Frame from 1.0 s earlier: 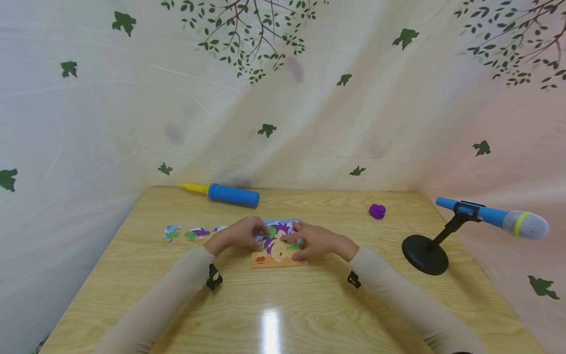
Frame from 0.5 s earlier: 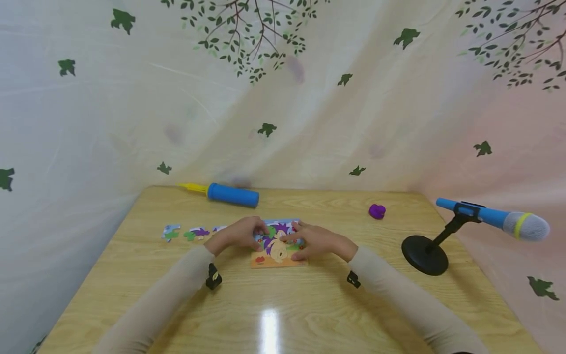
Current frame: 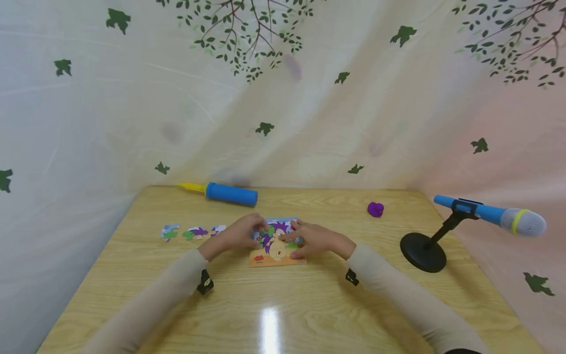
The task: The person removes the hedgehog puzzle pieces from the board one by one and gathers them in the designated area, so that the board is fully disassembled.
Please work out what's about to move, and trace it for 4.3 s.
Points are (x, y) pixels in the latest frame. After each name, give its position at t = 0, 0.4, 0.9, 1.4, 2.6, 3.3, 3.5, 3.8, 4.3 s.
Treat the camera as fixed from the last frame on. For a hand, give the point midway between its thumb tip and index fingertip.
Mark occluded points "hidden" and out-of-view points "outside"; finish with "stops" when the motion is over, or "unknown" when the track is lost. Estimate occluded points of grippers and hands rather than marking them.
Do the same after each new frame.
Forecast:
puzzle edge piece with purple spines and green plant: (262, 241) (261, 240) (262, 239) (261, 237) (233, 238) (174, 256) (167, 258) (161, 256) (166, 258)
left hand: (265, 239) (264, 240) (264, 240) (263, 239) (234, 238) (174, 258) (167, 259) stops

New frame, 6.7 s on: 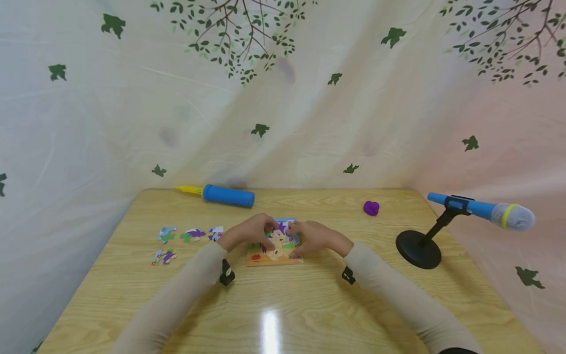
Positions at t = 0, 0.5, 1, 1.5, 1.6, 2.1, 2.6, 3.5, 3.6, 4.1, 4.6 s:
puzzle center piece with hedgehog face: (277, 239) (276, 238) (277, 238) (277, 238) (277, 238) (276, 238) (277, 237) (274, 237) (273, 237) (233, 239) (188, 252)
left hand: (279, 239) (279, 238) (278, 239) (278, 239) (278, 239) (278, 239) (280, 237) (271, 233) (269, 233) (233, 231) (190, 242)

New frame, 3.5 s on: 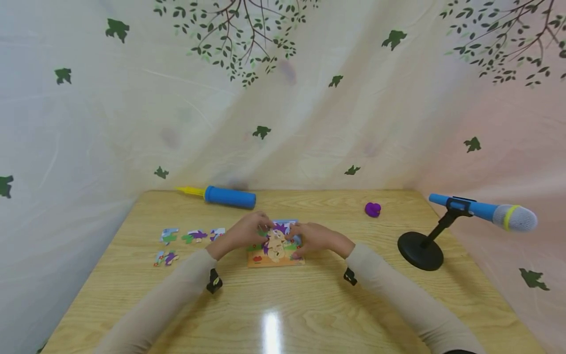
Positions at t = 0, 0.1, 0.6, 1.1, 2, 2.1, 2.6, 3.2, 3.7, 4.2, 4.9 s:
puzzle center piece with hedgehog face: (275, 238) (274, 238) (235, 241) (190, 253) (189, 258) stops
left hand: (272, 234) (270, 234) (235, 232) (192, 243) (192, 252) (192, 252) (195, 244) (245, 236) (282, 241) (289, 244) (288, 243)

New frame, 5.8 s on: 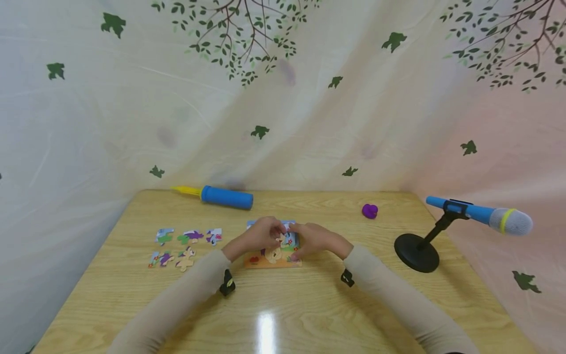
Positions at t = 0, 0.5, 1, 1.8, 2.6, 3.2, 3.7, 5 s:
light blue and green puzzle edge piece: (288, 240) (288, 239) (288, 240) (285, 240) (231, 243) (209, 255) (210, 258) hidden
left hand: (284, 239) (284, 239) (284, 239) (279, 241) (228, 241) (206, 253) (207, 256) (260, 252)

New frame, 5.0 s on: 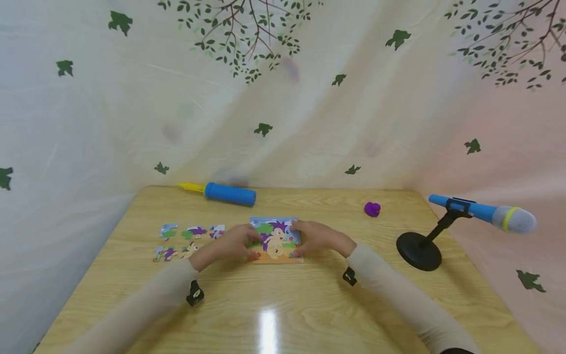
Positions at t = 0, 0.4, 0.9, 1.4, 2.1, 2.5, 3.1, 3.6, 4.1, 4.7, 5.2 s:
orange puzzle corner piece with red leaf: (259, 254) (259, 254) (259, 254) (259, 254) (259, 253) (261, 252) (258, 250) (257, 250) (255, 250) (232, 252) (182, 265)
left hand: (262, 249) (265, 249) (265, 249) (265, 250) (265, 250) (265, 250) (262, 247) (262, 247) (258, 243) (234, 242) (186, 255)
right hand: (291, 240) (280, 249) stops

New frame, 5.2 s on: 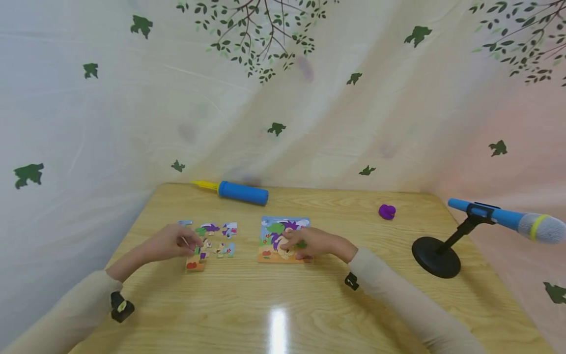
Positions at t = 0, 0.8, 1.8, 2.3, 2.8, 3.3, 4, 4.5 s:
orange puzzle corner piece with red leaf: (195, 261) (172, 267) stops
left hand: (200, 251) (175, 264) (174, 271) (177, 265) (232, 245) (280, 247) (286, 251) (286, 251)

